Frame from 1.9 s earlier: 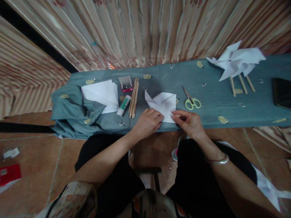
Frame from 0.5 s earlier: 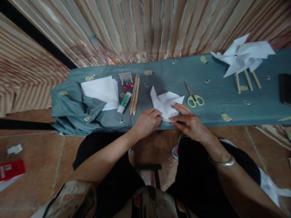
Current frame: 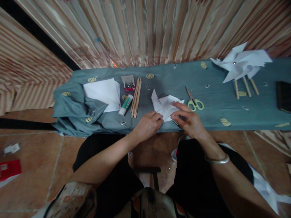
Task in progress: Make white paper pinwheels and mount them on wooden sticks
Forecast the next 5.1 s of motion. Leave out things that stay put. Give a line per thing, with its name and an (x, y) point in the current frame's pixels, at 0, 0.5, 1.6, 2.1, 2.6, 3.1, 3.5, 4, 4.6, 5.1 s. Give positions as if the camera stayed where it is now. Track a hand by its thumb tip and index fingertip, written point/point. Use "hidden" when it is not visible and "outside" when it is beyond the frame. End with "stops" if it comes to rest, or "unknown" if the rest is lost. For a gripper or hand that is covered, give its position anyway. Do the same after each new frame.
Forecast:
left hand: (161, 123)/(161, 124) (161, 123)/(165, 116) (160, 122)/(162, 120) stops
right hand: (172, 117)/(170, 118) (166, 110)/(165, 112) (164, 108)/(164, 109) (163, 108)/(165, 108) (164, 109)/(163, 108) (164, 109)/(163, 108) (167, 114)/(160, 109) (166, 116)/(158, 107) (164, 115)/(157, 108) (163, 115)/(157, 108)

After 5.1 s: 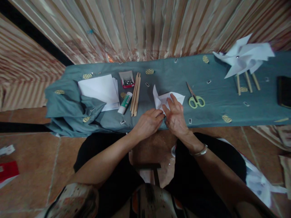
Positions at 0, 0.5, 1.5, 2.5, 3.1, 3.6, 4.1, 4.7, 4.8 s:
left hand: (162, 121)/(164, 118) (163, 119)/(164, 116) (165, 125)/(165, 118) (161, 124)/(161, 124) stops
right hand: (164, 113)/(157, 106) (178, 106)/(172, 97) (180, 112)/(180, 105) (180, 121)/(178, 120) (169, 112)/(168, 112) (166, 111)/(166, 111) stops

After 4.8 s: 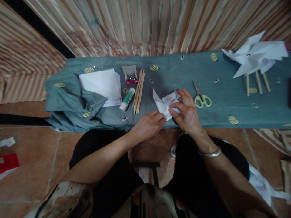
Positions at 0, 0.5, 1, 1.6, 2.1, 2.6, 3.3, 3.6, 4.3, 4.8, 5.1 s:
white folded paper pinwheel: (165, 106) (165, 106) (165, 106) (168, 106) (165, 105) (166, 105) (168, 101) (168, 101) (167, 104) stops
left hand: (164, 123)/(163, 123) (164, 123)/(163, 123) (163, 124)/(162, 123) (164, 123)/(163, 122) (161, 113)/(163, 111) (161, 116)/(164, 112) (167, 118)/(172, 112) (165, 116)/(173, 111) (161, 113)/(168, 112) stops
right hand: (169, 109)/(169, 109) (169, 109)/(168, 108) (169, 110)/(167, 109) (172, 116)/(165, 109) (171, 115)/(165, 109) (171, 115)/(165, 108) (171, 114)/(165, 110) (171, 113)/(165, 110) (171, 114)/(164, 108) (172, 115)/(165, 108) (173, 115)/(165, 108)

